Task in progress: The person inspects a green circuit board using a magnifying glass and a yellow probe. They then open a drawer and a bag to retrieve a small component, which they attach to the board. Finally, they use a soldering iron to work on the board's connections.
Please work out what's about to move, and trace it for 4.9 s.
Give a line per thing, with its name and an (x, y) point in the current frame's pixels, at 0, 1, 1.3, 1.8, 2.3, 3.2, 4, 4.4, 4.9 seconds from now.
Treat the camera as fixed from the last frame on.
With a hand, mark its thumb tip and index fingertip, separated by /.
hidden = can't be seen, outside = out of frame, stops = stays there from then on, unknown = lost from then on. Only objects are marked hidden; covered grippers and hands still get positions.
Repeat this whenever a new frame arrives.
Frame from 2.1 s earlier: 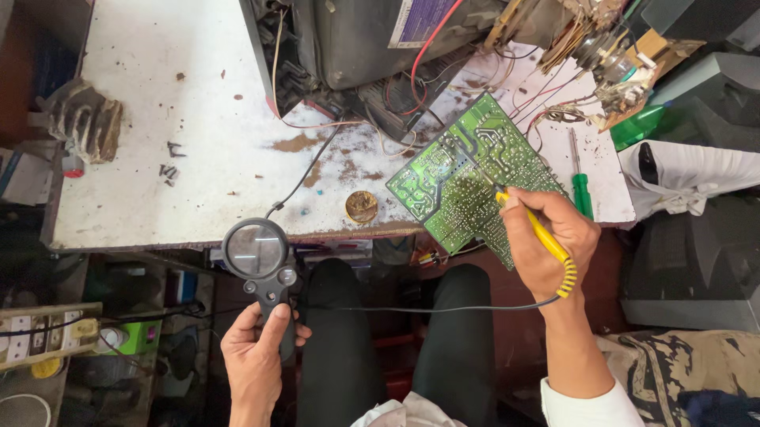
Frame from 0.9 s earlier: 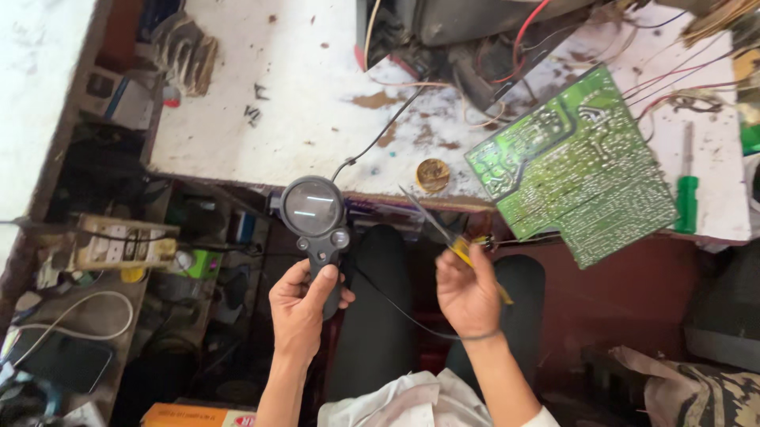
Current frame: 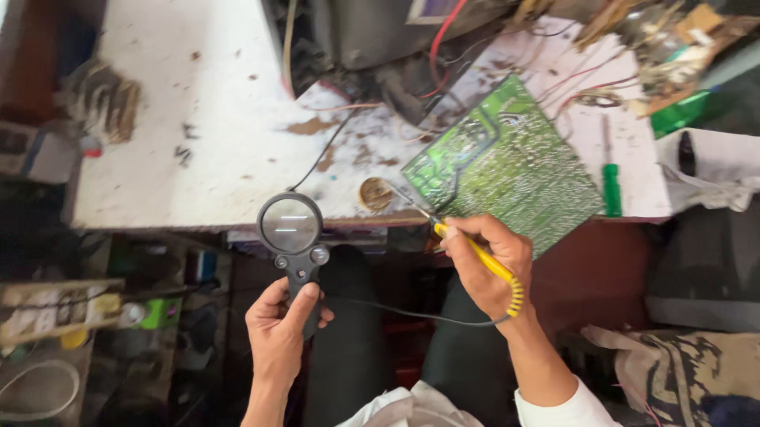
black magnifying glass: (299, 257) (476, 187) (479, 187) (481, 186) (480, 187) (480, 186) (477, 194) (262, 241) (374, 221)
yellow soldering iron: (469, 246) (571, 212) (570, 211) (569, 210) (569, 211) (570, 216) (572, 229) (430, 258) (547, 241)
left hand: (313, 286)/(316, 281) (472, 224)/(469, 208) (475, 226)/(471, 209) (476, 226)/(473, 208) (476, 226)/(472, 209) (478, 225)/(474, 209) (469, 232)/(466, 215) (282, 271)/(287, 260) (381, 253)/(384, 240)
right hand: (456, 231)/(455, 223) (547, 191)/(550, 178) (544, 190)/(548, 176) (544, 191)/(549, 174) (551, 189)/(551, 179) (554, 193)/(554, 188) (590, 227)/(580, 223) (448, 254)/(429, 254) (571, 241)/(558, 226)

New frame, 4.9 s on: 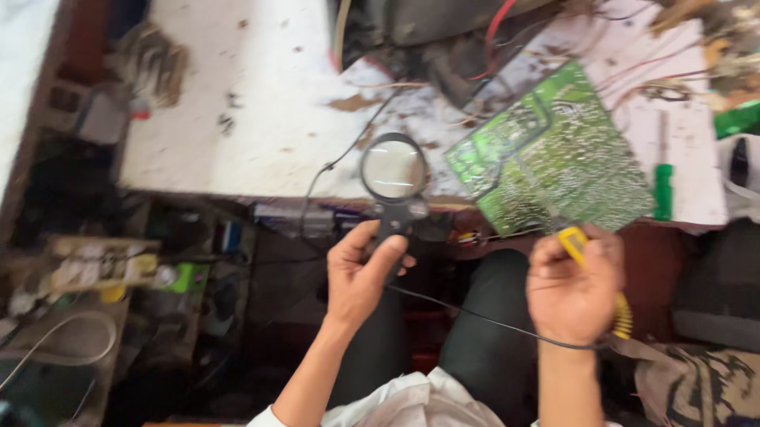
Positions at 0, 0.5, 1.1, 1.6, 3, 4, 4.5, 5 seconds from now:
black magnifying glass: (395, 206) (525, 185) (528, 188) (527, 187) (529, 186) (529, 188) (465, 195) (271, 231)
yellow soldering iron: (575, 246) (641, 240) (615, 233) (608, 228) (600, 220) (600, 220) (576, 247) (461, 245)
left hand: (400, 240)/(403, 227) (516, 223)/(512, 205) (519, 224)/(516, 203) (519, 223)/(515, 203) (520, 222)/(515, 202) (521, 224)/(517, 204) (459, 234)/(453, 217) (287, 257)/(296, 247)
right hand: (600, 248)/(588, 231) (644, 229)/(640, 220) (610, 218)/(607, 205) (608, 215)/(603, 203) (619, 212)/(602, 210) (615, 213)/(605, 212) (596, 241)/(574, 244) (477, 240)/(457, 238)

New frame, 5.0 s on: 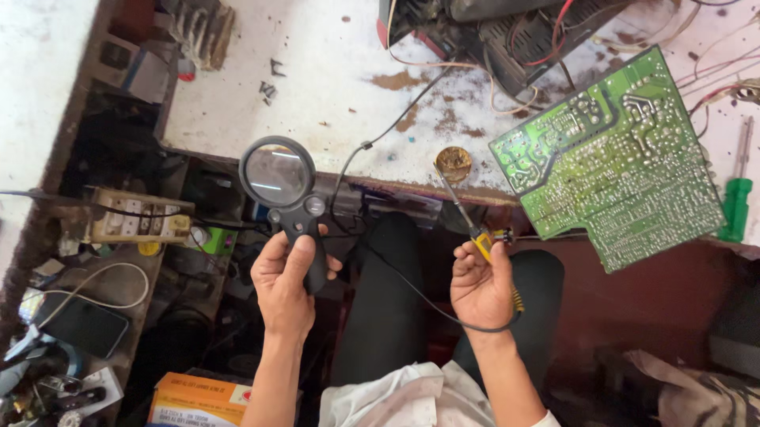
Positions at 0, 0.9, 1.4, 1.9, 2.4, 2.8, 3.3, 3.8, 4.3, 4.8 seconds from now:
black magnifying glass: (293, 209) (418, 196) (574, 184) (573, 189) (573, 190) (573, 190) (574, 191) (573, 192) (574, 190) (343, 167)
yellow soldering iron: (484, 246) (616, 257) (674, 258) (660, 253) (657, 251) (658, 249) (656, 250) (655, 249) (654, 249) (500, 251)
left hand: (306, 237)/(316, 228) (420, 235)/(421, 218) (559, 223)/(555, 204) (558, 228)/(555, 205) (559, 228)/(556, 207) (560, 228)/(558, 206) (560, 229)/(557, 208) (559, 230)/(555, 209) (562, 229)/(558, 208) (350, 202)/(362, 194)
right hand: (503, 243)/(481, 238) (612, 232)/(606, 230) (671, 239)/(674, 225) (649, 229)/(654, 216) (651, 229)/(652, 217) (652, 231)/(655, 218) (655, 232)/(654, 220) (654, 234)/(653, 222) (660, 234)/(655, 227) (519, 252)/(501, 246)

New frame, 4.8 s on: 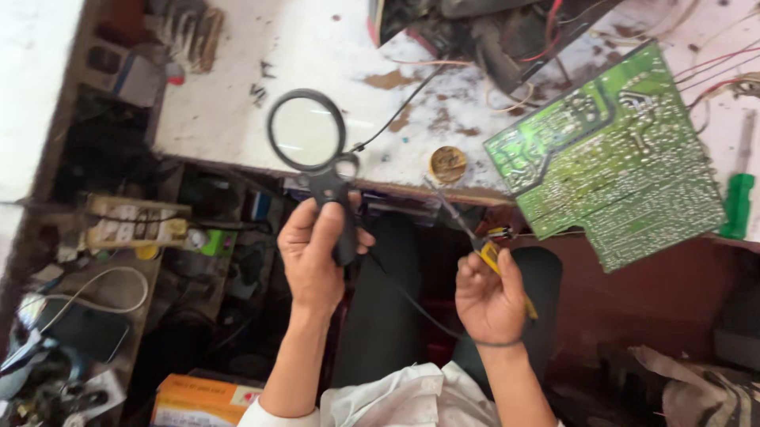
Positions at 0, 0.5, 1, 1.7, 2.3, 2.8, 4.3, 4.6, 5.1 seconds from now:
black magnifying glass: (324, 174) (347, 183) (560, 196) (561, 192) (562, 191) (562, 193) (454, 198) (552, 187) (569, 194)
yellow soldering iron: (489, 255) (538, 259) (681, 272) (655, 253) (652, 250) (652, 249) (647, 257) (697, 268) (678, 254)
left hand: (332, 209)/(345, 201) (355, 222)/(363, 208) (547, 236)/(534, 216) (551, 232)/(542, 214) (550, 232)/(541, 215) (550, 233)/(540, 216) (448, 238)/(443, 225) (542, 229)/(534, 213) (556, 229)/(552, 210)
right hand: (509, 255)/(491, 250) (561, 259)/(542, 255) (680, 254)/(680, 245) (644, 230)/(648, 219) (647, 229)/(648, 221) (659, 229)/(647, 228) (672, 265)/(658, 250) (707, 254)/(703, 247) (670, 231)/(670, 216)

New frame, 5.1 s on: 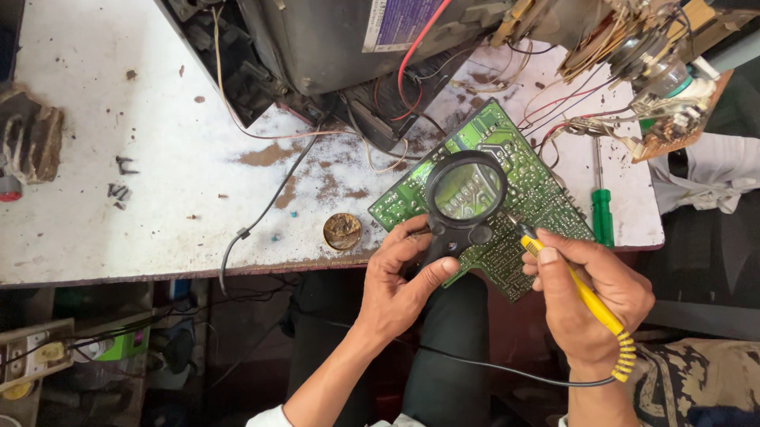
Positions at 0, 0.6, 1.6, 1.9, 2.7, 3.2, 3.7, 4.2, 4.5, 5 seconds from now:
black magnifying glass: (457, 228) (456, 227) (457, 228) (458, 229) (233, 281) (469, 223) stops
yellow soldering iron: (559, 268) (551, 264) (550, 263) (568, 267) (447, 291) (592, 271) (566, 259) (562, 258) stops
left hand: (452, 266)/(448, 245) (453, 267)/(447, 245) (453, 268)/(447, 245) (457, 270)/(449, 248) (256, 313)/(263, 304) (464, 262)/(447, 253) (462, 261)/(451, 245) stops
right hand: (548, 248)/(545, 233) (539, 245)/(537, 231) (553, 246)/(545, 243) (592, 264)/(577, 260) (470, 290)/(449, 285) (586, 255)/(586, 247) (548, 237)/(548, 223) stops

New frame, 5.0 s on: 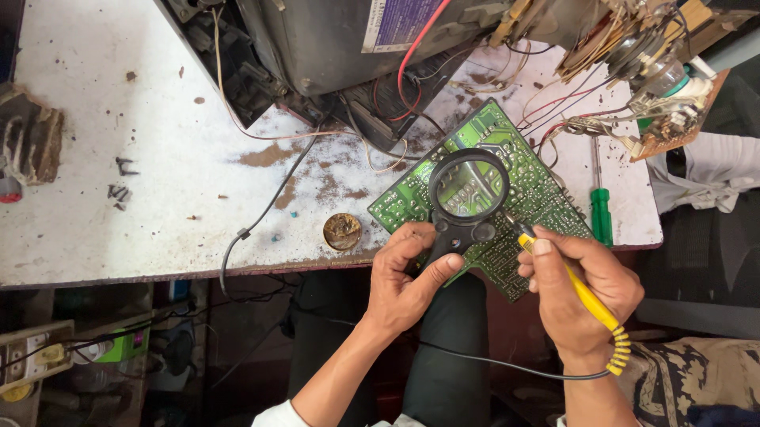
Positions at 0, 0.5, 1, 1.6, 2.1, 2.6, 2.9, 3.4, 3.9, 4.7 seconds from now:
yellow soldering iron: (557, 264) (549, 268) (542, 270) (550, 275) (549, 274) (543, 277) (543, 277) (540, 276) (547, 272) (551, 266)
right hand: (541, 241)/(541, 230) (531, 243)/(531, 230) (524, 247)/(531, 233) (535, 253)/(540, 240) (538, 255)/(541, 242) (526, 256)/(530, 243) (526, 254)/(530, 242) (524, 251)/(526, 239) (534, 247)/(532, 237) (548, 243)/(540, 239)

